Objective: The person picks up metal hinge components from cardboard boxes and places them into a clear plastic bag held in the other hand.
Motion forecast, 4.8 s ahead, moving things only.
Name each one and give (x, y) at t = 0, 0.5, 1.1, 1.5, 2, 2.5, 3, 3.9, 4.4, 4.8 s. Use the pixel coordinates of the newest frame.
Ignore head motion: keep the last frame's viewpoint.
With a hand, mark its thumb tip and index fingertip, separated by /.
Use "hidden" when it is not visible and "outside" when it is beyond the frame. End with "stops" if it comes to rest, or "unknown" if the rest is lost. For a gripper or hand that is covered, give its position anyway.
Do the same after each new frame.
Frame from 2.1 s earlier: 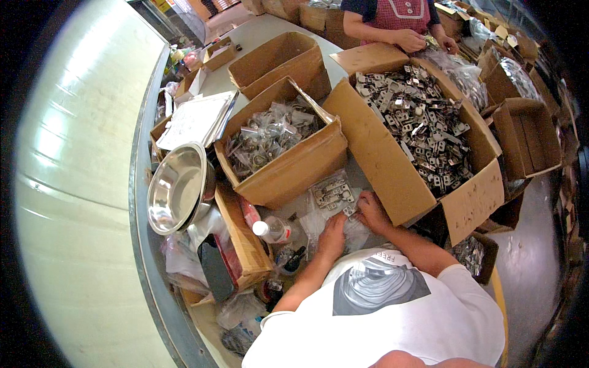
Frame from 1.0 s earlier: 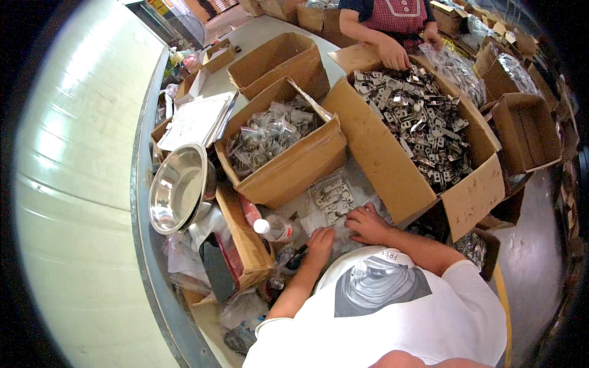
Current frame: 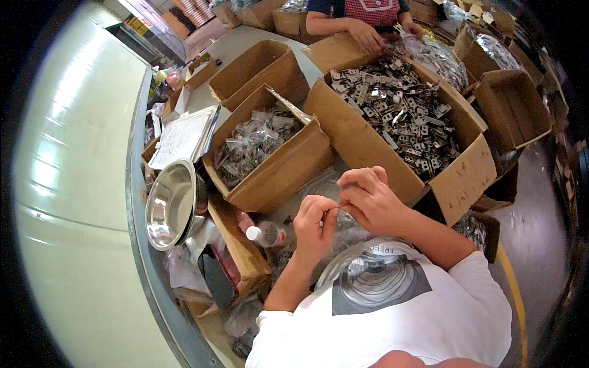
clear plastic zip bag: (342, 225) (374, 226) (482, 235) (480, 216) hidden hidden hidden hidden hidden hidden
clear plastic zip bag: hidden hidden hidden hidden (329, 209) (339, 224) (351, 231) (347, 220) (358, 225) (320, 194)
left hand: (335, 207)/(333, 206) (349, 210)/(347, 210) (372, 232)/(370, 222) (352, 224)/(353, 222) (336, 215)/(341, 214) (352, 222)/(351, 225) (363, 226)/(359, 229) (351, 218)/(353, 232) (336, 228)/(341, 227) (301, 207)/(308, 193)
right hand: (348, 207)/(346, 200) (404, 222)/(407, 216) (494, 247)/(500, 246) (449, 241)/(454, 237) (351, 220)/(351, 211) (356, 230)/(355, 221) (366, 228)/(364, 223) (371, 231)/(364, 225) (417, 161)/(415, 150) (457, 120)/(457, 119)

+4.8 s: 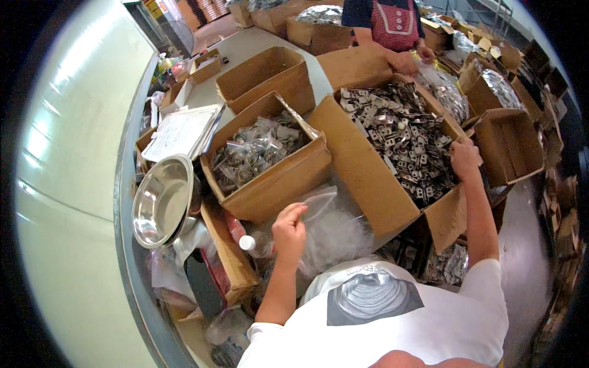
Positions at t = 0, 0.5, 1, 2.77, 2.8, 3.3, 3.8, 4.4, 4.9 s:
clear plastic zip bag: (318, 210) (335, 241) (351, 239) (315, 210) (315, 209) (317, 215) (307, 217) (322, 209) (326, 207)
metal hinge: hidden (328, 232) (343, 230) (321, 217) (319, 217) (323, 221) (307, 219) (328, 211) (332, 209)
left hand: (296, 221)/(305, 208) (340, 237)/(345, 220) (341, 241)/(347, 215) (327, 240)/(328, 220) (326, 240)/(327, 220) (330, 245)/(336, 225) (331, 247)/(335, 231) (333, 247)/(347, 238) (338, 247)/(350, 233)
right hand: (456, 153)/(456, 151) (360, 221)/(359, 217) (364, 229)/(362, 227) (333, 222)/(333, 214) (332, 222)/(332, 214) (338, 220)/(339, 212) (337, 240)/(329, 229) (398, 155)/(402, 152) (402, 146)/(410, 151)

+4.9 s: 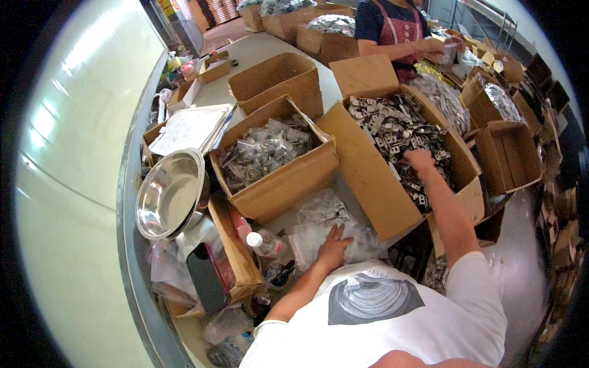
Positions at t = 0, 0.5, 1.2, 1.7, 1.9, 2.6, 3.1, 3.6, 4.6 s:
clear plastic zip bag: (329, 213) (328, 216) (330, 212) (330, 212) (331, 211) (332, 212) (332, 212) (332, 216) (340, 220)
metal hinge: (405, 158) (358, 247) (347, 224) (337, 218) (337, 217) (337, 218) hidden hidden hidden
metal hinge: hidden hidden hidden hidden hidden (401, 166) (349, 243) (352, 239) (345, 227)
left hand: (339, 252)/(352, 239) (340, 246)/(341, 229) (346, 248)/(354, 229) (335, 248)/(340, 233) (336, 249)/(342, 232) (338, 250)/(342, 232) (340, 244)/(341, 225) (345, 249)/(349, 229) (336, 257)/(339, 247)
right hand: (405, 155)/(412, 160) (375, 242)/(371, 246) (347, 234)/(343, 234) (392, 166)/(395, 165) (396, 172)/(402, 170) (398, 162)/(399, 168) (358, 250)/(364, 246) (353, 247)/(353, 235) (359, 255)/(356, 243)

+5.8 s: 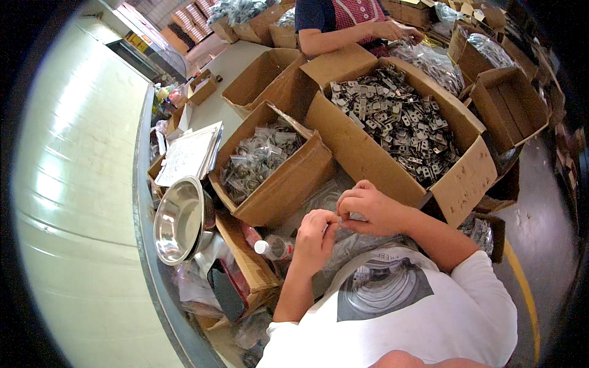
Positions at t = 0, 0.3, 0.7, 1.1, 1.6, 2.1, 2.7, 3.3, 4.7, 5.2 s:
clear plastic zip bag: (348, 241) (352, 245) (377, 241) (452, 241) (482, 231) hidden hidden hidden hidden hidden
clear plastic zip bag: hidden hidden hidden hidden hidden (354, 222) (345, 221) (356, 228) (332, 194) (332, 213)
left hand: (335, 224)/(333, 220) (342, 228)/(340, 224) (350, 227)/(348, 227) (383, 232)/(382, 229) (374, 241)/(373, 234) (344, 229)/(343, 232) (354, 222)/(362, 218) (368, 231)/(365, 237) (326, 222)/(331, 207) (341, 236)/(344, 223)
right hand: (346, 226)/(345, 218) (356, 230)/(356, 224) (414, 239)/(415, 233) (474, 253)/(480, 251) (447, 256)/(451, 254) (381, 251)/(381, 244) (367, 227)/(364, 218) (371, 228)/(369, 223) (392, 104)/(389, 101) (400, 166)/(410, 167)

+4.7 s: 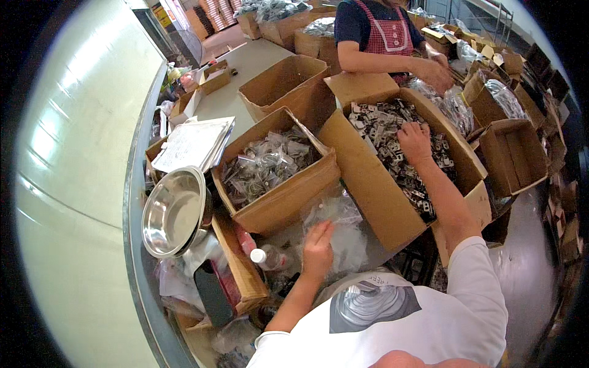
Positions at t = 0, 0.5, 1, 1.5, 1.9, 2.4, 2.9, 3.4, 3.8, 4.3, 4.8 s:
clear plastic zip bag: (333, 213) (326, 231) (329, 230) (331, 233) (331, 228) stops
metal hinge: hidden (391, 186) (347, 240) (337, 238) (339, 236) (328, 234) (330, 232) (328, 228) (328, 227) hidden hidden
metal hinge: hidden hidden hidden hidden hidden hidden hidden (375, 200) (346, 244) (350, 243) (332, 232)
left hand: (323, 240)/(331, 226) (332, 255)/(336, 243) (336, 254)/(338, 232) (345, 255)/(355, 236) (342, 261)/(353, 242) (338, 263)/(347, 246) (339, 263)/(348, 244) (342, 258)/(344, 238) (340, 253)/(335, 232) (347, 258)/(353, 237) (348, 257)/(350, 240)
right hand: (405, 136)/(403, 133) (406, 198)/(415, 200) (353, 245)/(353, 250) (352, 250)/(356, 244) (354, 243)/(358, 237) (352, 249)/(351, 242) (391, 128)/(399, 121) (394, 193)/(396, 199) (355, 242)/(356, 251) (351, 243)/(347, 248) (348, 262)/(346, 258)

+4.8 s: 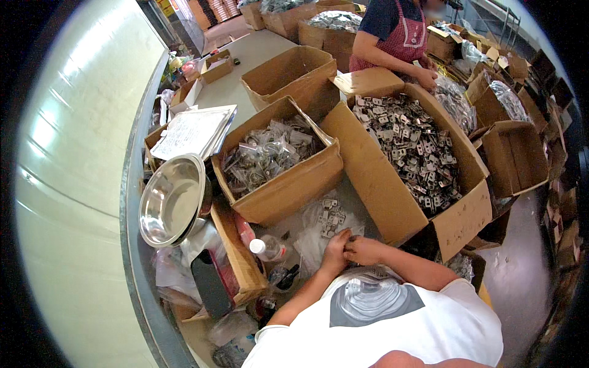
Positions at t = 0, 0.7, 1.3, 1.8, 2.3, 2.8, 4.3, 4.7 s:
clear plastic zip bag: (329, 219) (331, 219) (330, 217) (330, 219) (328, 224) (331, 222) (337, 251) (341, 260)
metal hinge: hidden (411, 126) (354, 250) (360, 248) (358, 242) (350, 232) hidden hidden
left hand: (348, 250)/(351, 232) (341, 251)/(348, 236) (342, 250)/(343, 229) (350, 249)/(358, 232) (351, 247)/(358, 232) (351, 252)/(361, 240) (330, 234)/(329, 234) (325, 233)/(322, 236)
right hand: (348, 254)/(346, 250) (414, 129)/(411, 124) (358, 239)/(352, 247) (362, 244)/(360, 240) (360, 251)/(363, 228) (357, 242)/(363, 221) (337, 241)/(339, 233) (334, 239)/(336, 232)

